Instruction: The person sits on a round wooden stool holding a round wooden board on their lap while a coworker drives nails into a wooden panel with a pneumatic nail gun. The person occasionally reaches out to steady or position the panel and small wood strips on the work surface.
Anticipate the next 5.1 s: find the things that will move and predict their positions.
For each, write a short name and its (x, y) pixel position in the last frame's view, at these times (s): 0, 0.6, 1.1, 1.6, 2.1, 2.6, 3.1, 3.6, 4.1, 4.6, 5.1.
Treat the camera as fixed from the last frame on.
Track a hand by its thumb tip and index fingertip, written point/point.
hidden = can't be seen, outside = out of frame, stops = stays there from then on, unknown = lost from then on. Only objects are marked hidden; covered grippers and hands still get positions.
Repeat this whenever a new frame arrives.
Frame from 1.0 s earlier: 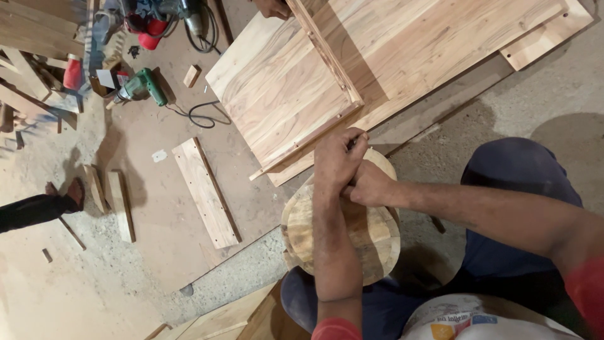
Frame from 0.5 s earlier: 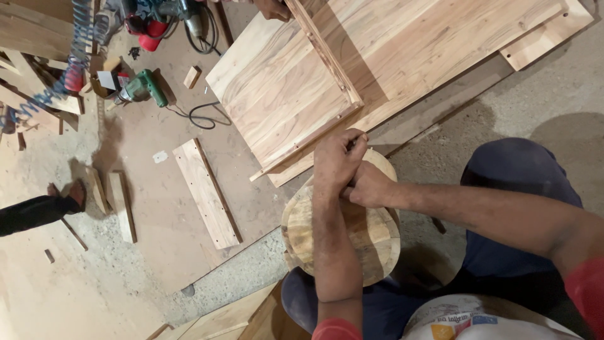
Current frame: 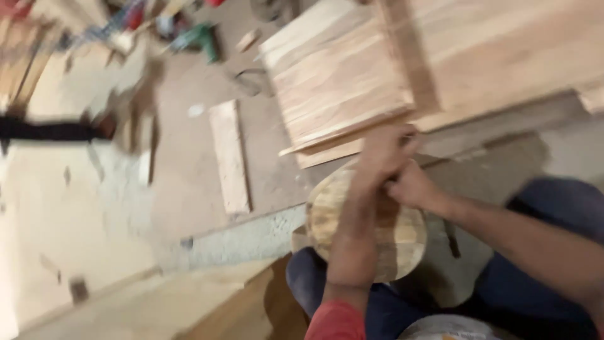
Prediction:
right hand: (383, 183)/(378, 172) (388, 175)/(379, 160) (391, 173)/(386, 159) (382, 181)/(377, 168) (376, 185)/(373, 173) (375, 188)/(374, 180) (374, 190)/(374, 184) (375, 192)/(377, 188) stops

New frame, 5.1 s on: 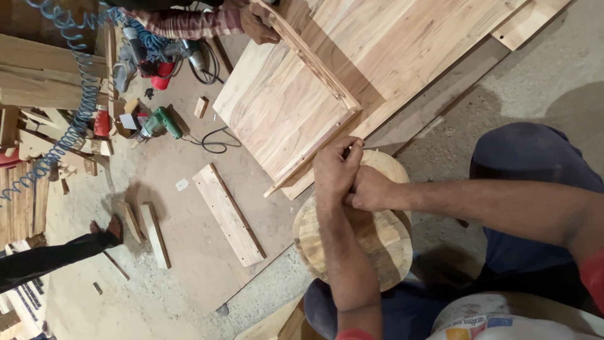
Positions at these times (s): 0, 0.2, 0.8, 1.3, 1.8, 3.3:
left hand: (359, 143)/(358, 140) (359, 143)/(358, 140) (354, 138)/(353, 134) (364, 130)/(360, 122) (362, 127)/(360, 127) (351, 126)/(351, 118)
right hand: (346, 199)/(347, 193) (346, 199)/(346, 193) (346, 193)/(342, 185) (357, 175)/(344, 168) (356, 164)/(345, 157) (357, 157)/(342, 147)

